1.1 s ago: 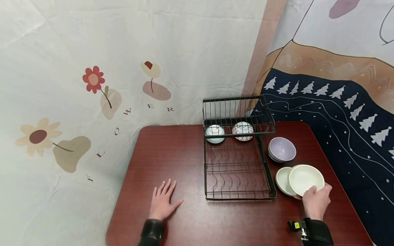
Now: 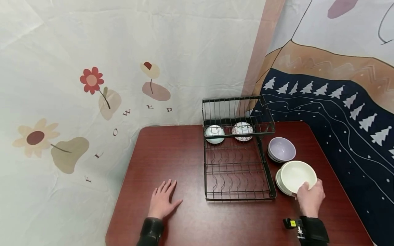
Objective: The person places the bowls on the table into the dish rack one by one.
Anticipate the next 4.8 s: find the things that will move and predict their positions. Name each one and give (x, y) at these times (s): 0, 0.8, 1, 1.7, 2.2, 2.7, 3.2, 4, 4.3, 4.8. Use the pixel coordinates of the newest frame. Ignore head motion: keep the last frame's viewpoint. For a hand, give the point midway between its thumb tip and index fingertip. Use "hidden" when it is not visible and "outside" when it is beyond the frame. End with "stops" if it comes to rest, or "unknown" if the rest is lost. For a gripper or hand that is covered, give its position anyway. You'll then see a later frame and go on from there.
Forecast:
cream bowl: (299, 177) (262, 166) (259, 165) (242, 164) (229, 168) (225, 169) (220, 172) (218, 173) stops
left hand: (179, 192) (182, 170) (180, 165) (196, 162) (206, 162) (209, 163) (214, 163) (213, 172) stops
right hand: (315, 182) (278, 167) (274, 166) (256, 164) (242, 165) (238, 165) (232, 167) (230, 168) (227, 167) (226, 165)

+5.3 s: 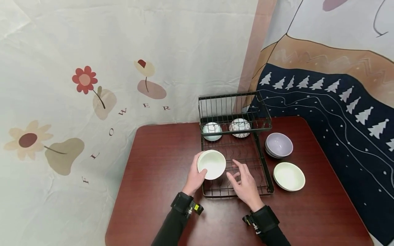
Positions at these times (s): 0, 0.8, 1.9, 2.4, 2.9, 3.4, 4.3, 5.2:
cream bowl: (212, 165) (220, 155) (219, 153) (219, 152) (218, 156) (216, 154) (215, 151) (215, 151)
left hand: (207, 162) (213, 154) (220, 150) (221, 148) (220, 156) (219, 156) (219, 152) (219, 152)
right hand: (232, 168) (285, 171) (299, 194) stops

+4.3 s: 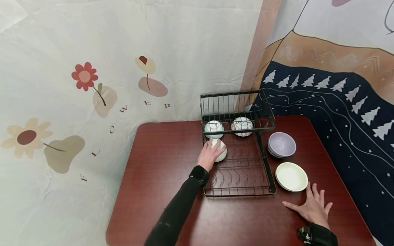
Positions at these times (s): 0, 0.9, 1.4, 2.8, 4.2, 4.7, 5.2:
cream bowl: (292, 176) (292, 176) (292, 176) (292, 176) (296, 177) (285, 168) (261, 159)
left hand: (221, 151) (221, 151) (216, 153) (180, 180) stops

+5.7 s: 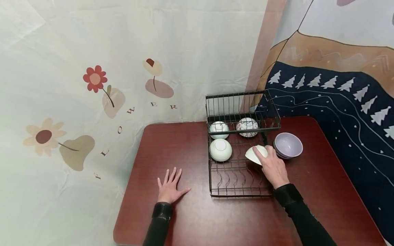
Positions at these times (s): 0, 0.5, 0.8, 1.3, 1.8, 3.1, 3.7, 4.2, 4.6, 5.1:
cream bowl: (257, 155) (256, 158) (256, 160) (255, 162) (250, 154) (249, 144) stops
right hand: (262, 157) (260, 157) (258, 161) (256, 168) (250, 155) (251, 145) (248, 148) (248, 148) (254, 147) (282, 152)

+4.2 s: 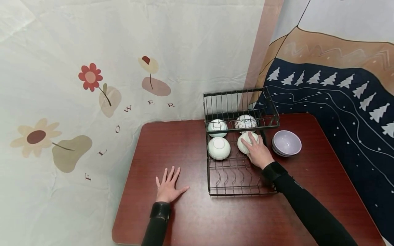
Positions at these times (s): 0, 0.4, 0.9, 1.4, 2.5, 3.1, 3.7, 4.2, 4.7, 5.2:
lavender bowl: (287, 142) (287, 142) (287, 142) (287, 142) (287, 142) (287, 142) (288, 141) (304, 138) (301, 142) (278, 146)
right hand: (247, 147) (252, 146) (281, 150) (291, 153) (303, 147) (304, 148) (308, 144) (323, 142) (317, 147) (294, 146)

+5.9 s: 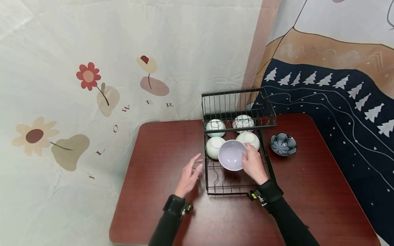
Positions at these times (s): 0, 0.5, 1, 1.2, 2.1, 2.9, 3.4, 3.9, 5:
lavender bowl: (233, 155) (220, 159) (219, 161) (218, 161) (214, 160) (213, 159) (214, 159) (216, 161) (221, 168)
left hand: (202, 161) (214, 159) (215, 163) (214, 162) (208, 160) (206, 158) (206, 158) (208, 161) (220, 164)
right hand: (245, 149) (231, 151) (230, 153) (229, 154) (253, 147) (283, 163) (283, 170) stops

